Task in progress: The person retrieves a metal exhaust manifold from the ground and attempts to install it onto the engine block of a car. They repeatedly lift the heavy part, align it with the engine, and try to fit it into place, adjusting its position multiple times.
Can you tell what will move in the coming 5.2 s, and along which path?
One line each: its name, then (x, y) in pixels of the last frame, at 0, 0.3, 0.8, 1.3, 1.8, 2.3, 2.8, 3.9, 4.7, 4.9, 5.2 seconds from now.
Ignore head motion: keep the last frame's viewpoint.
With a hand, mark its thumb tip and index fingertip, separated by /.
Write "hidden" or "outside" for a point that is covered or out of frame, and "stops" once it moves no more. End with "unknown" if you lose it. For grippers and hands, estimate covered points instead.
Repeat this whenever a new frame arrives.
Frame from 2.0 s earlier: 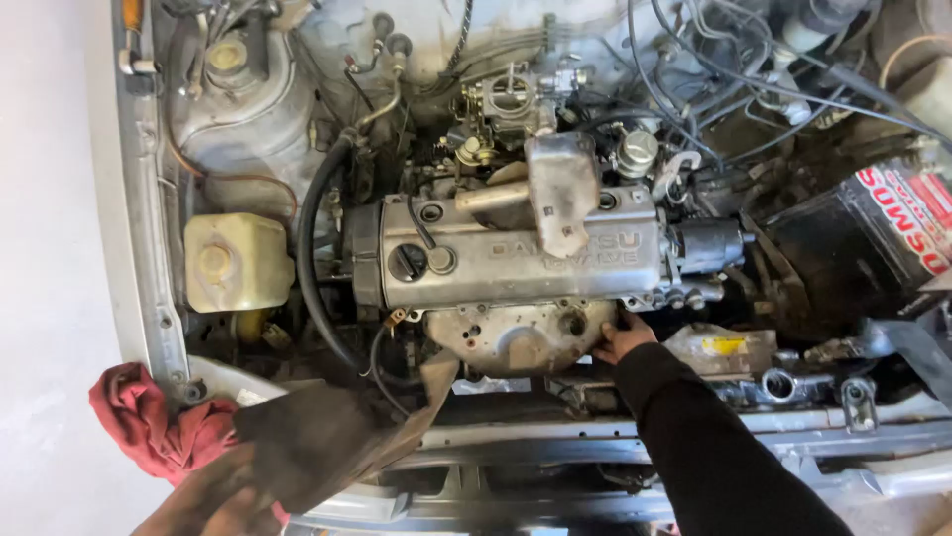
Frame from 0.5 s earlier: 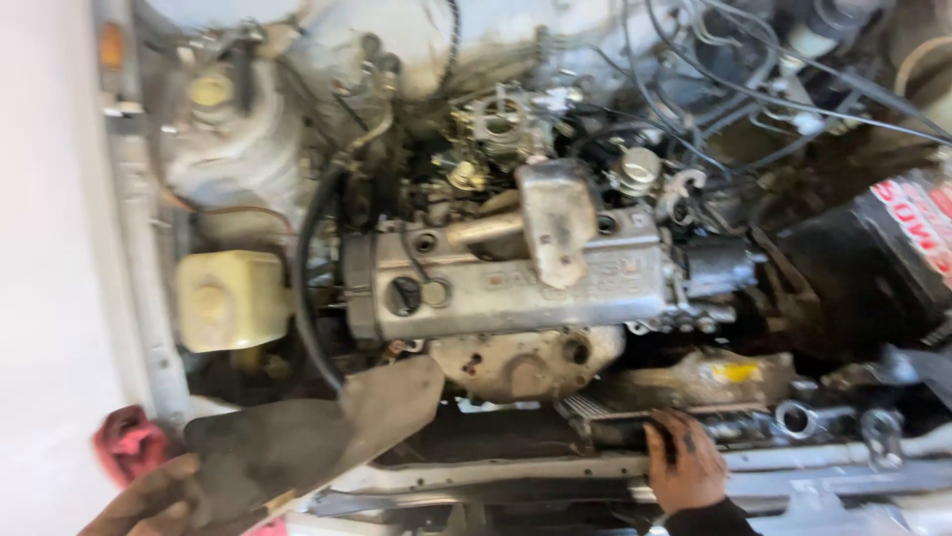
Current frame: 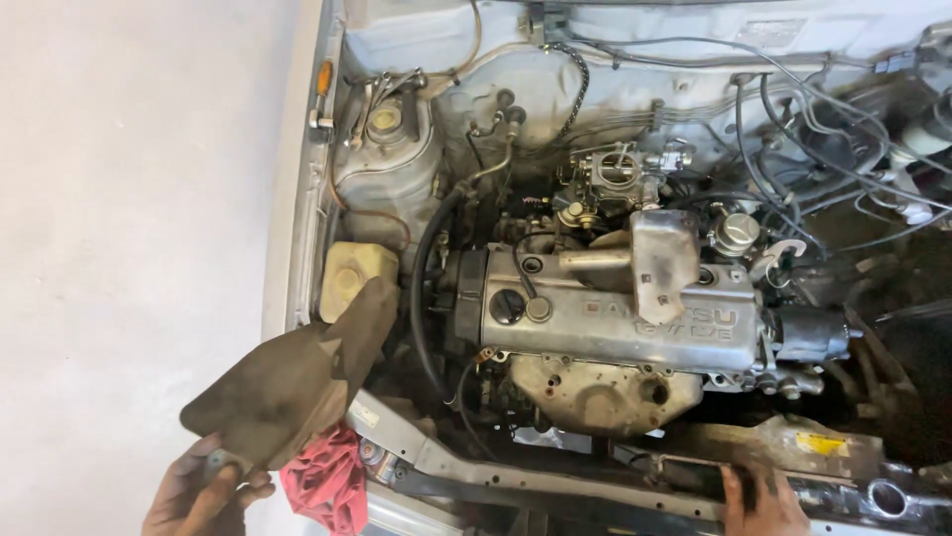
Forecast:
dark rusty curved heat shield: (295, 381) (320, 387) (420, 323) (434, 443) (448, 316) (424, 259) (483, 236) stops
silver exhaust manifold heat shield with holes: (602, 396) (602, 396) (602, 396) (602, 396) (602, 396) (602, 396) (589, 424) (587, 415) (598, 424) stops
left hand: (223, 478)/(218, 448) (273, 451)/(268, 423) (360, 356)/(367, 340) (325, 456)/(340, 429) (356, 361)/(346, 344) (332, 258)/(329, 246) (482, 412)/(476, 406) (514, 417)/(492, 425) (517, 420)/(509, 420) stops

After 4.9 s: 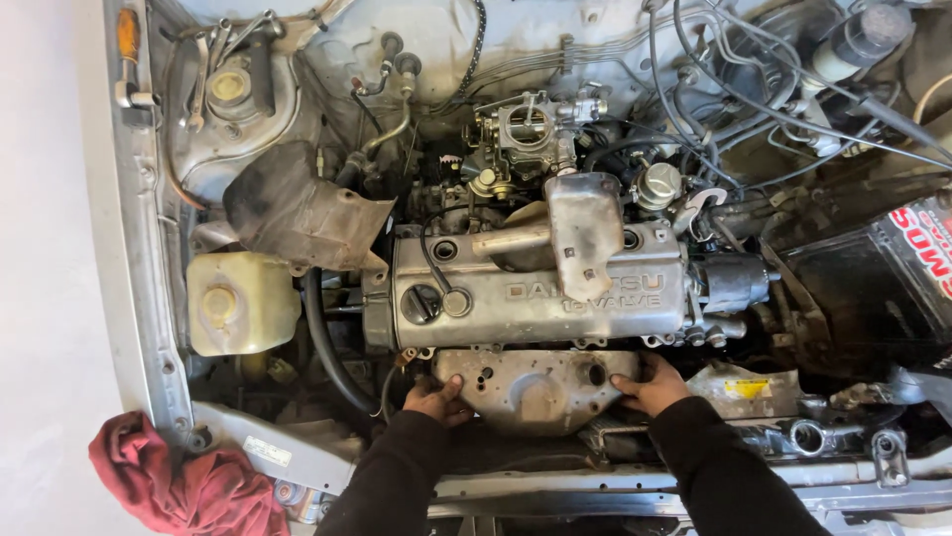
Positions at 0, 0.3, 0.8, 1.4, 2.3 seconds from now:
dark rusty curved heat shield: (308, 213) (308, 213) (308, 213) (308, 213) (329, 207)
silver exhaust manifold heat shield with holes: (538, 389) (539, 391) (544, 393) (553, 408) hidden
left hand: (457, 377)/(451, 375) (457, 382)/(447, 376) (469, 375)/(449, 367) (459, 406)/(445, 387) (341, 280)/(342, 239)
right hand: (616, 379)/(633, 351) (621, 379)/(635, 351) (620, 371)/(645, 363) (644, 383)/(659, 355) unknown

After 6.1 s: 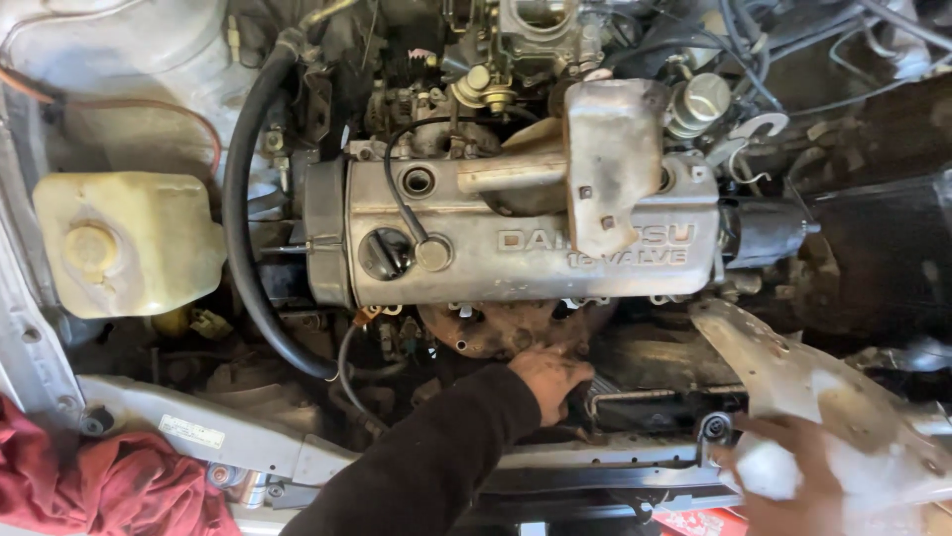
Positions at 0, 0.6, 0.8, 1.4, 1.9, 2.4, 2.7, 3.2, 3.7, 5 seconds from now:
silver exhaust manifold heat shield with holes: (826, 409) (807, 419) stops
small metal wrench: hidden hidden hidden hidden hidden hidden (580, 433) (591, 462) (564, 472) (564, 472)
left hand: (555, 411)/(585, 374) (551, 414)/(557, 372) (554, 416)/(557, 372) (550, 412)/(551, 360) (547, 411)/(551, 361) (548, 408)/(550, 359) (544, 403)/(551, 363) (542, 395)/(543, 354) (544, 397)/(546, 360) (453, 402)/(453, 396)
right hand: (667, 440)/(684, 405) (571, 416)/(585, 391) (584, 415)/(586, 395) (576, 392)/(577, 388) (582, 408)/(566, 360) (590, 419)/(579, 369) (607, 429)/(597, 390) (566, 525)/(568, 485) (543, 513)/(555, 480) (569, 393)/(580, 376)

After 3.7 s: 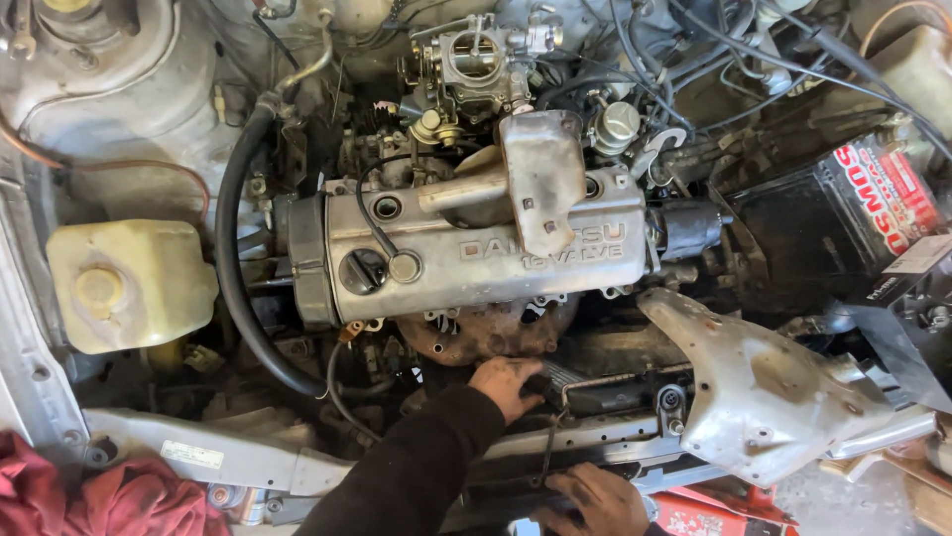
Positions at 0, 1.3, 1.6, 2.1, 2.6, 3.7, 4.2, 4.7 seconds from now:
left hand: (539, 402)/(537, 366) (455, 419)/(455, 414) (471, 403)/(461, 388) (471, 396)/(472, 389) (465, 386)/(466, 374) (486, 407)/(479, 400) (489, 411)/(486, 405) (484, 412)/(474, 392)
right hand: (544, 512)/(553, 479) (562, 396)/(573, 380) (562, 389)/(576, 372) (582, 365)/(590, 356) (576, 381)/(592, 367) (585, 379)/(588, 366) (579, 354)/(565, 347) (584, 376)/(577, 363)

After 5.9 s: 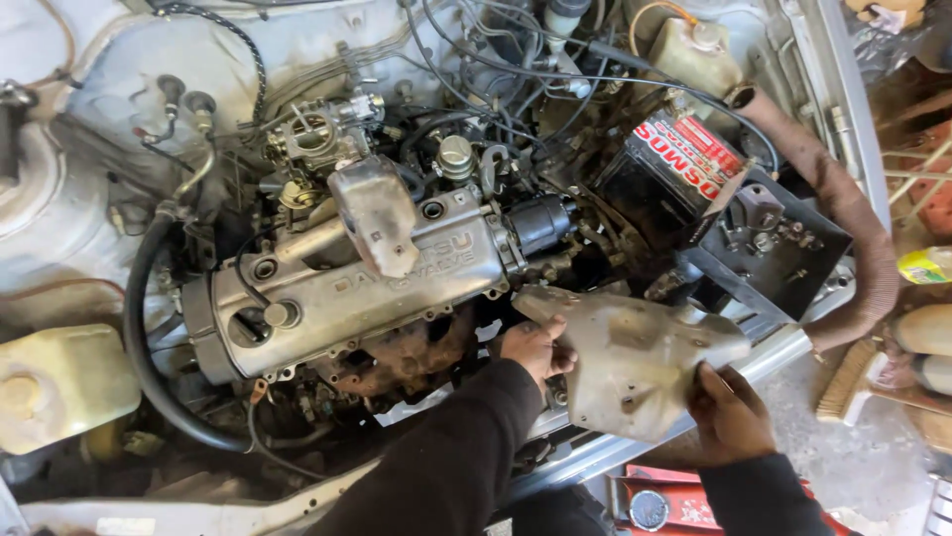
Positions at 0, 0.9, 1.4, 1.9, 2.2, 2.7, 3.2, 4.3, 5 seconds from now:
silver exhaust manifold heat shield with holes: (637, 357) (295, 424) (337, 440) (334, 429) (340, 424) (352, 426) (359, 427) (361, 444) (368, 439)
left hand: (561, 318)/(561, 325) (226, 472)/(223, 460) (252, 475)/(257, 477) (253, 456)/(252, 459) (258, 451)/(260, 456) (270, 452)/(277, 458) (282, 455)/(272, 469) (275, 449)/(282, 462) (288, 454)/(279, 476)
right hand: (708, 370)/(708, 369) (406, 380)/(419, 351) (432, 399)/(445, 362) (422, 391)/(439, 356) (423, 382)/(443, 351) (434, 389)/(451, 363) (435, 380)/(451, 356) (445, 395)/(458, 388) (439, 388)/(460, 375)

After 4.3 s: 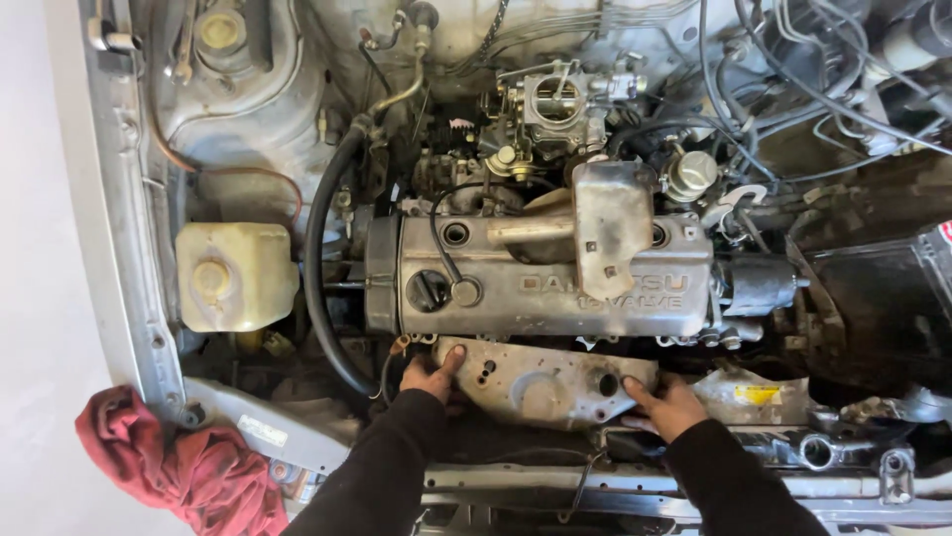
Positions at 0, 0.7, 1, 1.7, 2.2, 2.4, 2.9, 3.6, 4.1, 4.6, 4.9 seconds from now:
left hand: (460, 346)/(443, 351) (461, 352)/(431, 360) (460, 346)/(435, 359) (450, 347)/(417, 350) (469, 355)/(444, 335) (470, 370)/(452, 349) (512, 439)/(519, 401) (525, 425)/(540, 389) (516, 425)/(536, 389) (517, 413)/(536, 389) (515, 414)/(532, 393)
right hand: (631, 377)/(634, 372) (627, 368)/(641, 361) (622, 364)/(635, 356) (621, 378)/(640, 369) (624, 380)/(642, 366) (625, 385)/(641, 368) (622, 393)/(644, 371) (633, 398)/(656, 373) (631, 403)/(654, 375) (628, 409)/(657, 387) (621, 407)/(678, 379)

